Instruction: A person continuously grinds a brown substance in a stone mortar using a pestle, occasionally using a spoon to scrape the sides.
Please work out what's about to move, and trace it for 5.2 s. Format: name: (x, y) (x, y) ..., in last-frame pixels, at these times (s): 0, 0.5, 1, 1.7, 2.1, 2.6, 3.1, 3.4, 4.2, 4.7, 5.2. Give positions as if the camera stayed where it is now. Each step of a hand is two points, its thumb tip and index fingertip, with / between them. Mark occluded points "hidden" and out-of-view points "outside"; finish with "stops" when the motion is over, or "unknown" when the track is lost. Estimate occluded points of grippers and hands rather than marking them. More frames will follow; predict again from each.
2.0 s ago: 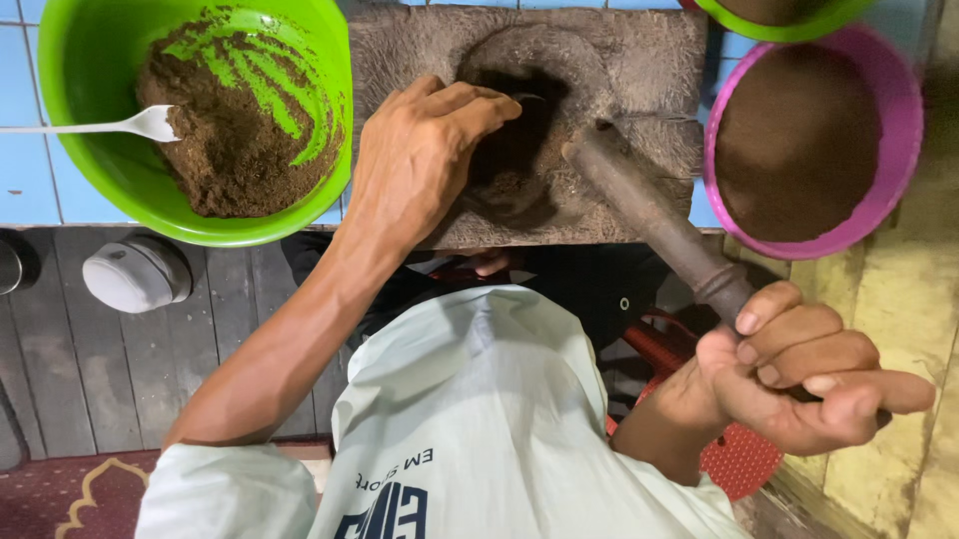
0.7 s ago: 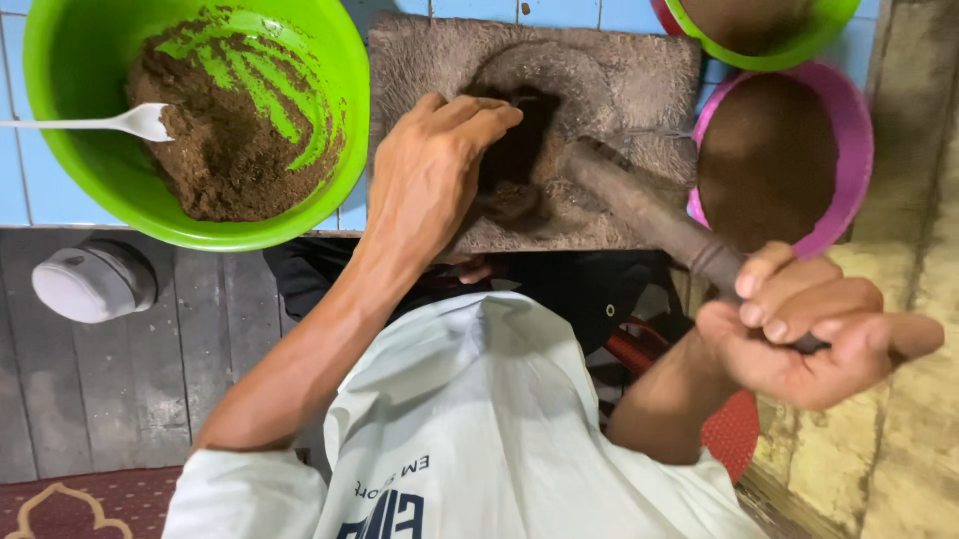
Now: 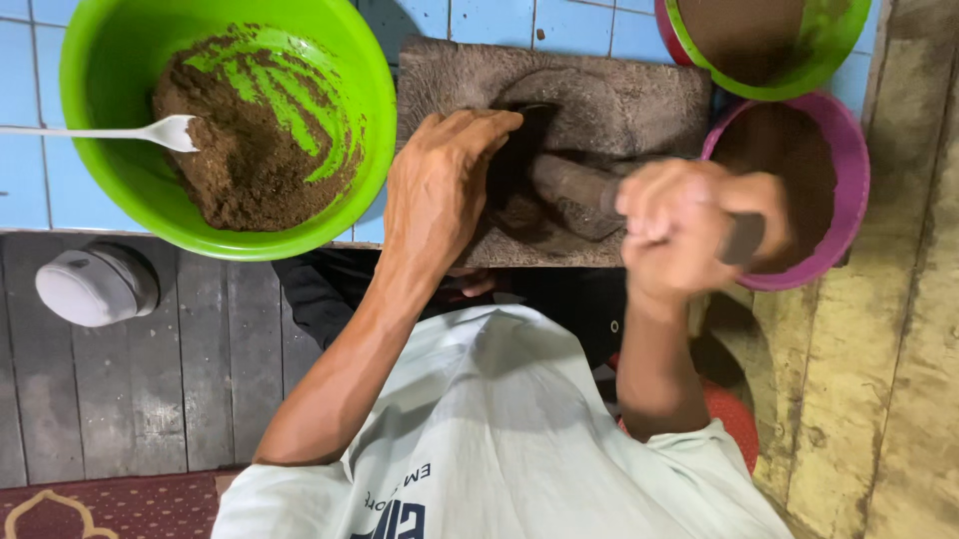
dark brown pestle: (607, 195) (729, 288) (723, 301) (723, 302) (717, 300) (713, 297) (714, 295) (713, 296) (711, 296) (697, 287) (705, 274)
small metal spoon: (521, 111) (555, 156) (540, 208) (530, 188) (548, 171) (564, 154) (542, 159) (539, 181) (545, 161) (535, 187) (525, 155)
left hand: (490, 138)/(518, 119) (529, 170)/(559, 154) (525, 229)/(534, 202) (504, 209)/(526, 190) (533, 175)/(549, 165) (523, 177)/(564, 161) (523, 165)/(541, 155) (525, 189)/(539, 181) (529, 165)/(547, 153) (510, 212)/(535, 190) (498, 174)/(524, 159)
right hand: (691, 188)/(686, 210) (919, 409)/(872, 411) (916, 442)/(857, 422) (906, 442)/(848, 424) (898, 431)/(846, 425) (899, 436)/(844, 421) (894, 441)/(837, 419) (881, 417)/(833, 420) (890, 421)/(845, 417) (866, 400)/(829, 403) (890, 356)/(843, 376)

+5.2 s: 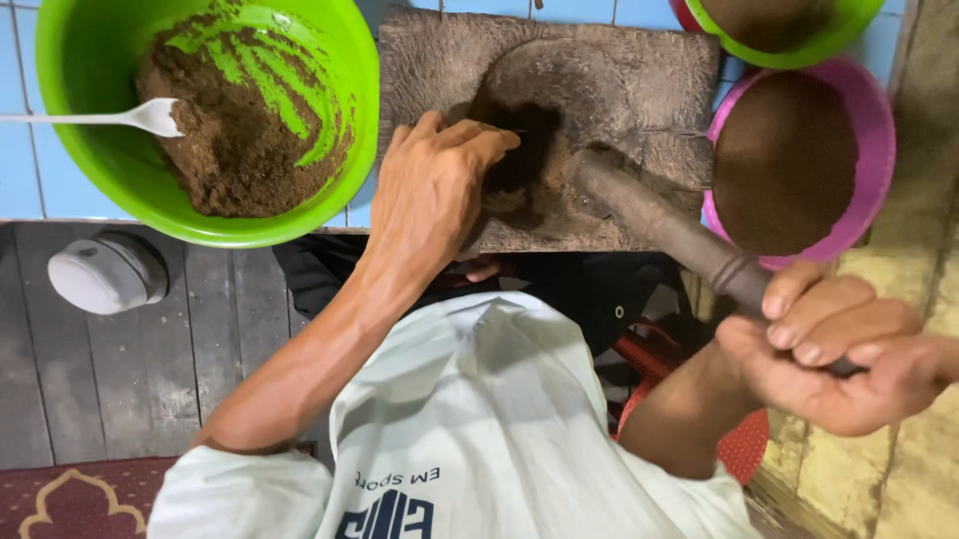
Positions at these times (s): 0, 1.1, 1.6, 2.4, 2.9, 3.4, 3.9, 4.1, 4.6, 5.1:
dark brown pestle: (707, 258) (733, 275) (716, 289) (721, 289) (720, 284) (611, 190) (635, 159) (606, 144) (688, 212) (729, 247)
small metal spoon: (514, 133) (560, 127) (539, 146) (520, 90) (523, 160) (501, 84) (498, 85) (498, 86) (480, 104) (463, 120)
left hand: (486, 154)/(514, 137) (524, 154)/(560, 130) (525, 162)/(547, 146) (499, 113)/(524, 95) (500, 158)/(532, 153) (460, 117)/(497, 89) (460, 112)/(493, 87) (459, 120)/(494, 87) (480, 96)/(443, 20) (628, 136)/(617, 152)
right hand: (907, 346)/(855, 367) (795, 350)/(858, 435) (875, 435)/(846, 431) (913, 455)/(847, 427) (921, 440)/(857, 419) (716, 185)/(719, 215) (784, 164)/(726, 204) (706, 106)/(669, 174) (866, 262)/(786, 278) (926, 312)/(853, 333)

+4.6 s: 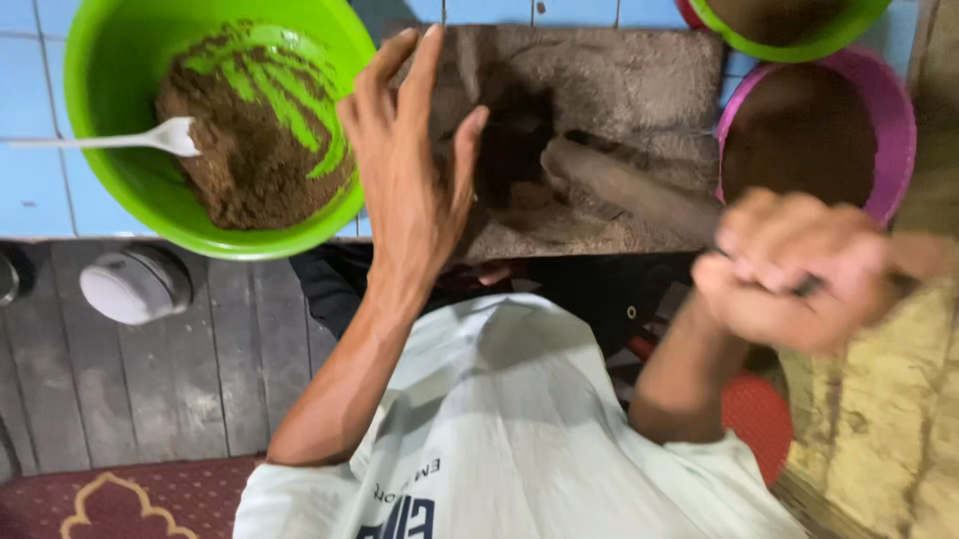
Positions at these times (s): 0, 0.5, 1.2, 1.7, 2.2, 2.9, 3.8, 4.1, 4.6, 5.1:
dark brown pestle: (686, 214) (735, 246) (738, 259) (727, 262) (724, 261) (725, 265) (715, 258) (708, 255) stops
small metal spoon: (481, 113) (465, 129) (465, 129) (465, 129) (465, 129) (465, 129) (465, 129) (474, 140) (489, 159) (534, 133)
left hand: (476, 107)/(437, 37) (627, 139)/(618, 155) (612, 133)/(601, 157) (609, 143)/(597, 178) (616, 114)/(591, 159) (625, 135)/(556, 141) (610, 127)/(590, 165) (528, 111)/(561, 75) (471, 178)/(468, 154) (549, 129)/(554, 125)
right hand: (867, 261)/(787, 278) (941, 309)/(866, 332) (938, 346)/(853, 353) (928, 352)/(853, 356) (918, 347)/(854, 353) (920, 358)/(851, 359) (893, 340)/(837, 352) (892, 343)/(834, 354) (886, 351)/(832, 360) (885, 356)/(831, 363)

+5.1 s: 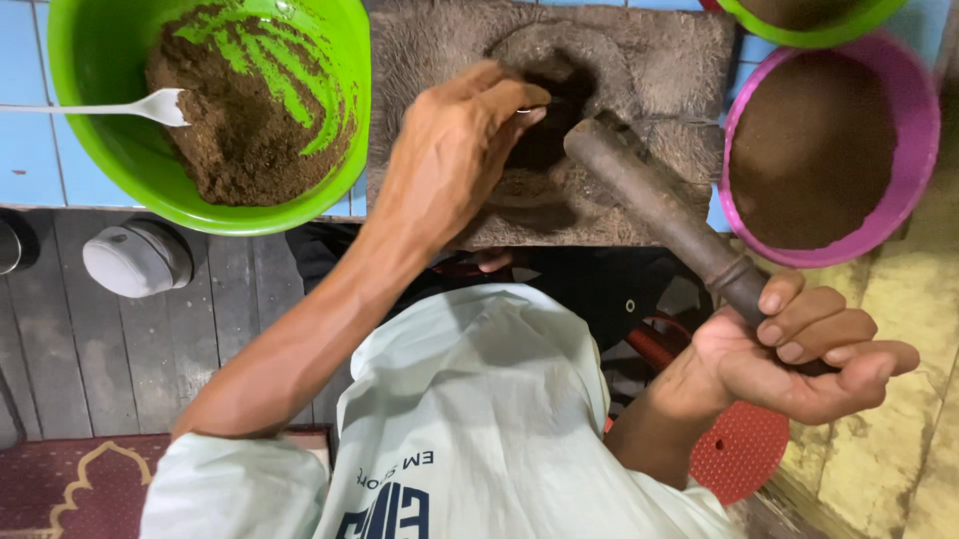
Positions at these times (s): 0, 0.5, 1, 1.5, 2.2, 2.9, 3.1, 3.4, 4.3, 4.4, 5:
dark brown pestle: (703, 252) (701, 251) (701, 251) (700, 223) (592, 153) (722, 268) (725, 276) (726, 277) (727, 279) (727, 272) (689, 215)
small metal spoon: (527, 112) (493, 166) (523, 124) (494, 97) (483, 73) (518, 171) (537, 159) (497, 181) (531, 143) (530, 124) (502, 103)
left hand: (540, 107)/(546, 104) (480, 168)/(487, 167) (510, 118)/(512, 123) (490, 105)/(497, 93) (474, 91)/(491, 63) (486, 183)/(535, 155) (518, 152)/(538, 146) (478, 164)/(495, 160) (514, 144)/(539, 131) (521, 130)/(537, 114) (489, 112)/(511, 91)
right hand: (884, 361)/(826, 366) (890, 357)/(825, 360) (891, 362)/(828, 363) (941, 296)/(844, 306) (682, 129)/(681, 158) (913, 420)/(853, 417) (919, 438)/(855, 424) (919, 434)/(851, 426) (920, 440)/(857, 419) (929, 440)/(860, 411) (858, 264)/(812, 283)

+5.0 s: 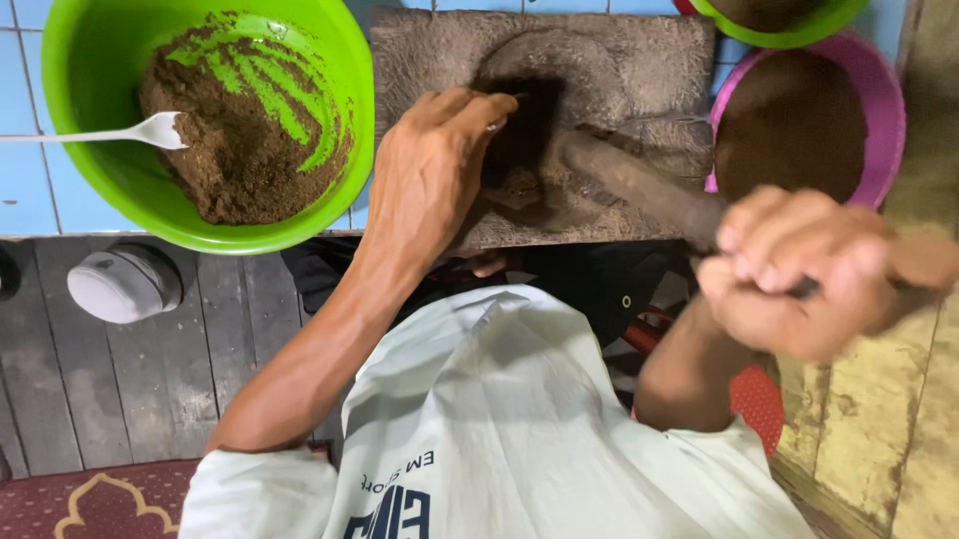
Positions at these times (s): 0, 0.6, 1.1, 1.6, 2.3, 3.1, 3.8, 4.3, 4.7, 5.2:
dark brown pestle: (689, 211) (594, 152) (609, 173) (621, 176) (599, 174) (585, 158) (724, 244) (703, 249) stops
small metal spoon: (502, 114) (474, 90) (487, 105) (479, 100) (482, 103) (484, 98) (547, 132) (537, 201) (515, 133) (544, 163)
left hand: (491, 124)/(511, 102) (471, 99)/(488, 77) (483, 112)/(500, 98) (480, 108)/(494, 81) (484, 108)/(496, 85) (481, 106)/(497, 84) (539, 137)/(556, 115) (512, 213)/(550, 185) (509, 122)/(516, 118) (526, 160)/(548, 149)
right hand: (850, 248)/(809, 268) (676, 126)/(678, 162) (707, 145)/(710, 177) (726, 166)/(731, 189) (688, 140)/(685, 183) (646, 124)/(642, 163) (894, 345)/(836, 352) (847, 347)/(825, 357) (856, 348)/(822, 354) (861, 349)/(785, 353)

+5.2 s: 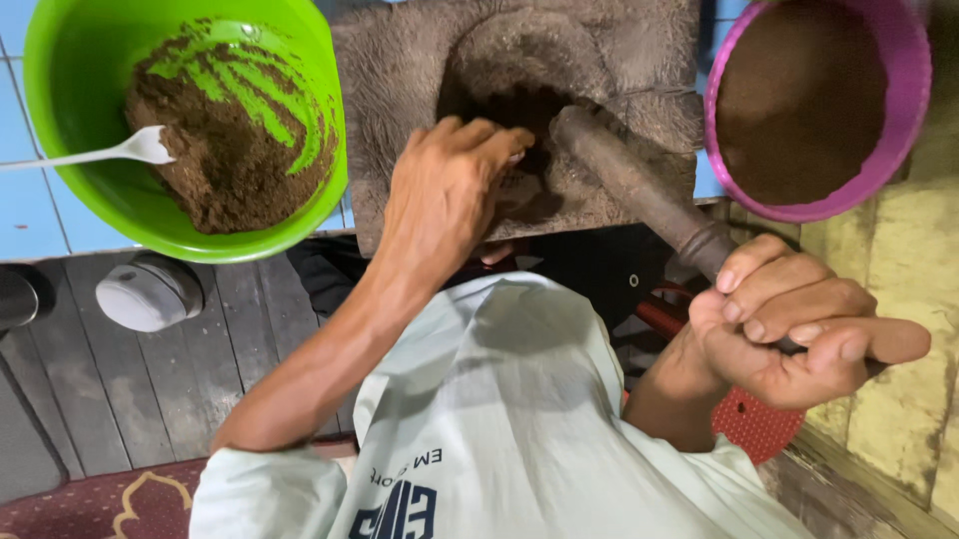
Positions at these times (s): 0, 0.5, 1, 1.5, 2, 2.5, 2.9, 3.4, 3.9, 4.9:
dark brown pestle: (685, 231) (675, 227) (639, 196) (584, 147) (581, 152) (577, 171) (582, 170) (600, 174) (610, 148) (701, 223)
small metal spoon: (518, 154) (468, 172) (456, 110) (456, 109) (452, 115) (451, 118) (452, 111) (459, 109) (449, 112) (489, 132)
left hand: (498, 153)/(522, 139) (464, 168)/(486, 151) (451, 124)/(465, 92) (446, 132)/(462, 88) (451, 122)/(462, 99) (450, 125)/(464, 92) (452, 119)/(463, 89) (457, 118)/(471, 88) (449, 115)/(464, 83) (481, 134)/(500, 116)
right hand: (858, 332)/(781, 339) (858, 322)/(758, 332) (767, 254)/(716, 288) (658, 130)/(665, 177) (657, 119)/(639, 192) (650, 148)/(634, 221) (659, 153)/(650, 221) (689, 153)/(708, 199) (698, 117)/(696, 162) (898, 317)/(819, 327)

